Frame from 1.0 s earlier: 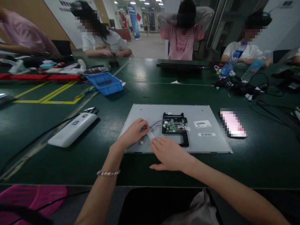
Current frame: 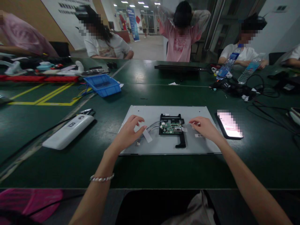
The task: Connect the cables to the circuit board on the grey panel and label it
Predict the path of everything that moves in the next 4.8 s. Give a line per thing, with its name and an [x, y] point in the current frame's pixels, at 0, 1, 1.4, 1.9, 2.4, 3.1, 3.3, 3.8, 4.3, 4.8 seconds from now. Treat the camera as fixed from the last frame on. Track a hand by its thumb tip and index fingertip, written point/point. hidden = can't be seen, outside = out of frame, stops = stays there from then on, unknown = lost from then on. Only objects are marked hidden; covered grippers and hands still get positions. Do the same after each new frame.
long white tape strip: [147, 135] [147, 135] [147, 135] [144, 133] [135, 127] stops
short white tape piece: [185, 130] [184, 128] [193, 123] stops
small white square sticker: [167, 115] [167, 115] [167, 115] [167, 115] [167, 115] [167, 115] [173, 114] [185, 114] stops
left hand: [146, 128]/[146, 124] [141, 125]/[143, 121] [142, 125]/[141, 119] [137, 122]/[140, 120] [139, 118]/[141, 114] [167, 113]/[167, 114] [177, 109]/[177, 110] [179, 113]/[180, 109] [164, 135]/[166, 112] [164, 135]/[165, 112]
right hand: [193, 124]/[188, 123] [187, 131]/[184, 128] [198, 123]/[197, 123] [199, 122]/[197, 120] [198, 121]/[195, 119] [198, 121]/[196, 118] [199, 121]/[196, 118] [198, 123]/[195, 118] [197, 123]/[194, 121] [198, 121]/[196, 119]

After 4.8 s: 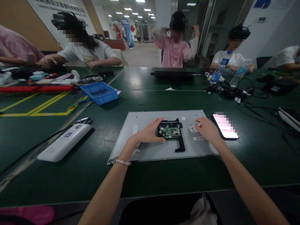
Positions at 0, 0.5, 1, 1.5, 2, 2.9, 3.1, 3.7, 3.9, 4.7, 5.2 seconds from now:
short white tape piece: [192, 128] [192, 128] [192, 128] [192, 128] [192, 128] [185, 131] stops
small white square sticker: [183, 118] [184, 118] [172, 120] stops
right hand: [196, 125]/[195, 122] [185, 119]/[185, 121] [174, 121]/[174, 123] [173, 121]/[173, 123] [194, 125]/[191, 122] [187, 130]/[185, 127] [186, 131]/[183, 129] [186, 132]/[184, 131] [186, 132]/[184, 132] [190, 129]/[187, 129] [189, 129]/[187, 130]

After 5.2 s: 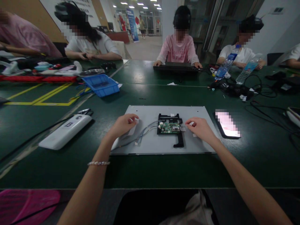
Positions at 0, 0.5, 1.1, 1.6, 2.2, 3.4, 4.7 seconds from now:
long white tape strip: [133, 129] [135, 129] [138, 128] [143, 131] [144, 135] hidden [142, 133]
short white tape piece: [183, 129] [183, 129] [183, 129] [183, 129] [182, 128] [193, 123] [193, 124]
small white square sticker: [172, 115] [172, 115] [172, 115] [172, 115] [172, 115] [173, 113] [186, 114]
left hand: [137, 122]/[138, 120] [136, 123]/[137, 122] [135, 121]/[136, 120] [141, 125]/[141, 120] [145, 136]/[143, 132] [172, 111]/[172, 113] [141, 127]/[141, 127]
right hand: [188, 125]/[186, 126] [189, 125]/[186, 126] [189, 123]/[186, 123] [186, 124]/[181, 123] [187, 127]/[183, 124] [195, 121]/[194, 120] [195, 124]/[192, 123]

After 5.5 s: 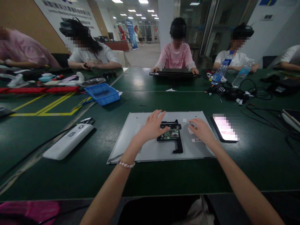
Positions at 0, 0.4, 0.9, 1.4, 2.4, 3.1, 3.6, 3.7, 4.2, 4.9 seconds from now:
short white tape piece: [191, 130] [191, 130] [191, 130] [191, 130] hidden [188, 132] [180, 134] stops
small white square sticker: [185, 120] [185, 120] [183, 120] [164, 120] [180, 120] hidden hidden hidden hidden hidden
left hand: [167, 128]/[164, 113] [168, 137]/[165, 116] [166, 141]/[164, 118] [166, 142]/[163, 118] unknown
right hand: [191, 126]/[188, 123] [188, 125]/[185, 121] [184, 120]/[182, 121] [167, 122]/[166, 123] [179, 121]/[177, 119] [192, 130]/[190, 129] [185, 133]/[183, 130] [185, 133]/[184, 131] [184, 134]/[183, 133] [186, 135]/[184, 135]

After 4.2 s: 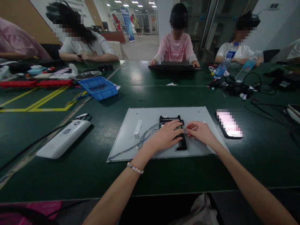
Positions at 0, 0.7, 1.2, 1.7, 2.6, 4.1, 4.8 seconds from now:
short white tape piece: [185, 131] [185, 131] [185, 131] [185, 131] [186, 131] [194, 129] [193, 128]
small white square sticker: hidden hidden hidden hidden [167, 118] [183, 115] [182, 115]
left hand: [181, 138]/[185, 133] [181, 137]/[185, 133] [181, 138]/[185, 133] [179, 132]/[181, 124] [167, 118]/[167, 117] [167, 135]/[167, 115] [166, 137]/[165, 115]
right hand: [187, 130]/[187, 129] [189, 131]/[187, 131] [189, 132]/[187, 131] [192, 129]/[189, 129] [189, 131]/[187, 131] [193, 129]/[191, 127] [184, 115]/[183, 117]

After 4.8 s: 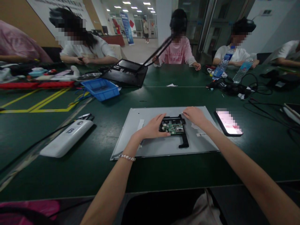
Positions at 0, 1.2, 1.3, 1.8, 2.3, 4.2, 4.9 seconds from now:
right hand: [184, 114]/[184, 115] [186, 113]/[183, 115] [189, 115]/[185, 116] [194, 125]/[189, 121] [198, 121]/[195, 122] unknown

